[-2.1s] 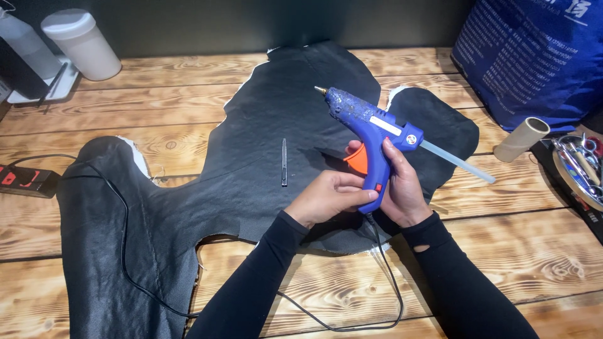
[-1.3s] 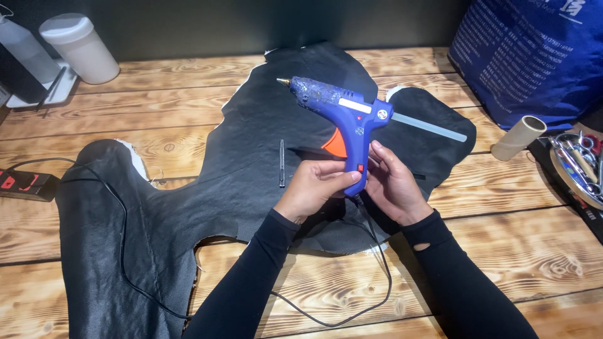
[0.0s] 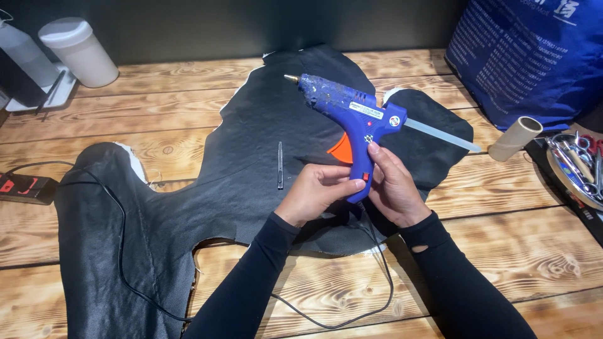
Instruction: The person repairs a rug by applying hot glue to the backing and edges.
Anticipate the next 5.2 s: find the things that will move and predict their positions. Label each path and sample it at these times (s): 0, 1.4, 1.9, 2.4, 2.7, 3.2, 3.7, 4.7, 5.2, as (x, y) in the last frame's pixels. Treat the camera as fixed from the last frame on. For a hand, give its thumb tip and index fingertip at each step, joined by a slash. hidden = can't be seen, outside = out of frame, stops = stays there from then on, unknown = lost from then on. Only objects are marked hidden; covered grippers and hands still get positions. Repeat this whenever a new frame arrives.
blue hot glue gun: (359, 120) (342, 135) (343, 136) (344, 135) (357, 127) (374, 119) (354, 125) (337, 146) (326, 146)
left hand: (359, 185)/(364, 174) (312, 138)/(317, 136) (312, 138)/(318, 136) (313, 138)/(318, 137) (313, 139)/(321, 137) (303, 134)/(317, 135) (311, 135)/(322, 136) (322, 145)/(317, 132) (303, 134)/(295, 127)
right hand: (375, 144)/(357, 146) (363, 154)/(343, 159) (364, 153)/(343, 159) (366, 153)/(347, 160) (381, 144)/(360, 149) (397, 136)/(373, 142) (382, 144)/(361, 149) (369, 148)/(338, 166) (387, 141)/(352, 165)

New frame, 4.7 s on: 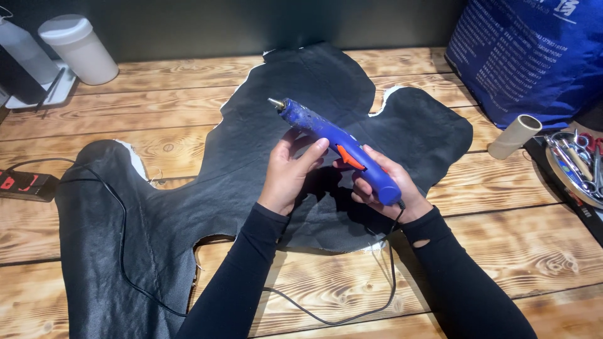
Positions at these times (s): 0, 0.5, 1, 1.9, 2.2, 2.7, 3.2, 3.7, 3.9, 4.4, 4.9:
blue hot glue gun: (337, 143) (326, 143) (318, 144) (335, 152) (336, 152) (341, 148) (343, 149) (346, 150) (347, 148) (348, 147) (322, 138)
left hand: (322, 142)/(317, 129) (303, 132)/(296, 124) (302, 132)/(300, 133) (284, 123)/(309, 142) (287, 124)/(310, 144) (304, 134)/(317, 143) (299, 131)/(317, 138) (305, 132)/(321, 140) (307, 133)/(323, 139) (305, 133)/(323, 140) (307, 137)/(311, 137)
right hand: (370, 145)/(338, 164) (387, 139)/(352, 163) (365, 148)/(351, 146) (365, 151)/(351, 148) (366, 150)/(354, 147) (373, 145)/(367, 151) (379, 141)/(367, 146) (379, 141)/(356, 143) (381, 140)/(357, 144) (381, 138)/(362, 139) (353, 164)/(343, 166)

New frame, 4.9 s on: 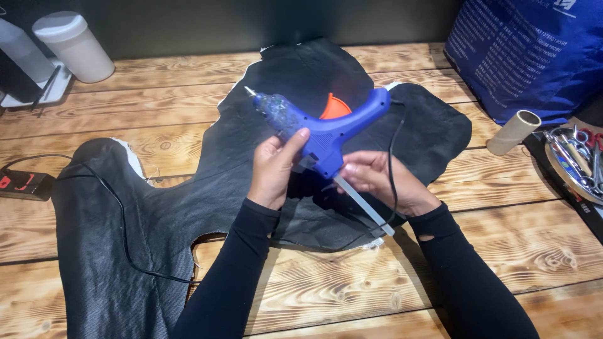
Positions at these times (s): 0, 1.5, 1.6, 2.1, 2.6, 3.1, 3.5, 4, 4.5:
blue hot glue gun: (320, 135) (308, 123) (310, 123) (299, 127) (297, 128) (299, 129) (297, 128) (307, 121) (299, 151)
left hand: (304, 134)/(309, 134) (288, 126)/(293, 124) (288, 127)/(293, 123) (281, 125)/(284, 126) (279, 125)/(282, 128) (279, 125)/(283, 128) (277, 124)/(282, 128) (287, 125)/(292, 123) (271, 118)/(287, 123)
right hand: (352, 161)/(342, 163) (339, 173)/(331, 187) (338, 175)/(331, 189) (331, 180)/(332, 184) (330, 177)/(332, 175) (334, 172)/(327, 189) (331, 177)/(330, 177) (333, 176)/(332, 177) (346, 167)/(347, 163)

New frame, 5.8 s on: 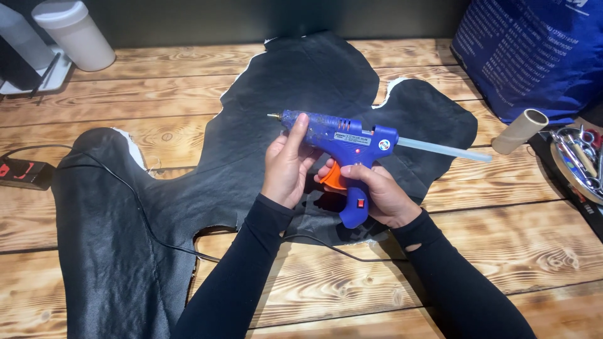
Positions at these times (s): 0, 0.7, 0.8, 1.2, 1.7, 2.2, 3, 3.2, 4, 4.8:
blue hot glue gun: (349, 149) (353, 149) (353, 150) (353, 150) (353, 149) (378, 138) (435, 182) (452, 202) (465, 214) (470, 208)
left hand: (303, 121)/(316, 127) (299, 121)/(309, 121) (301, 122)/(310, 122) (303, 122)/(310, 123) (306, 122)/(309, 123) (335, 142)/(344, 143) (397, 293)/(402, 279) (379, 243)/(374, 237) (378, 249)/(376, 215) (371, 230)/(382, 210)
right hand: (344, 168)/(328, 162) (346, 159)/(335, 168) (345, 158)/(336, 170) (346, 158)/(340, 173) (351, 161)/(333, 165) (382, 148)/(356, 153) (446, 190)/(418, 194) (459, 209)/(435, 213) (477, 216)/(455, 236) (483, 213)/(451, 221)

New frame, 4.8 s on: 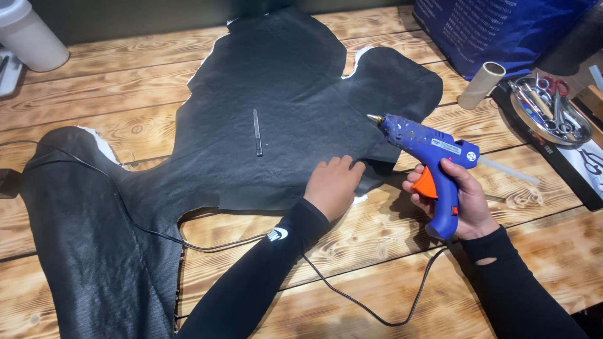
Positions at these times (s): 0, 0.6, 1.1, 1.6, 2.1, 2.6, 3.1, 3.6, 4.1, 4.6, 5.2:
blue hot glue gun: (435, 155) (454, 176) (459, 172) (460, 167) (463, 160) (465, 157) (453, 148) stops
left hand: (349, 190)/(358, 170) (335, 152)/(338, 140) (359, 166)/(359, 155) (360, 144)/(352, 147) (356, 144)/(357, 130) (370, 134)/(360, 128) (368, 135)/(357, 131) stops
right hand: (447, 158)/(420, 170) (455, 180)/(429, 184) (459, 177)/(436, 184) (461, 172)/(439, 177) (462, 165)/(441, 171) (465, 162)/(444, 168) (452, 152)/(435, 161) stops

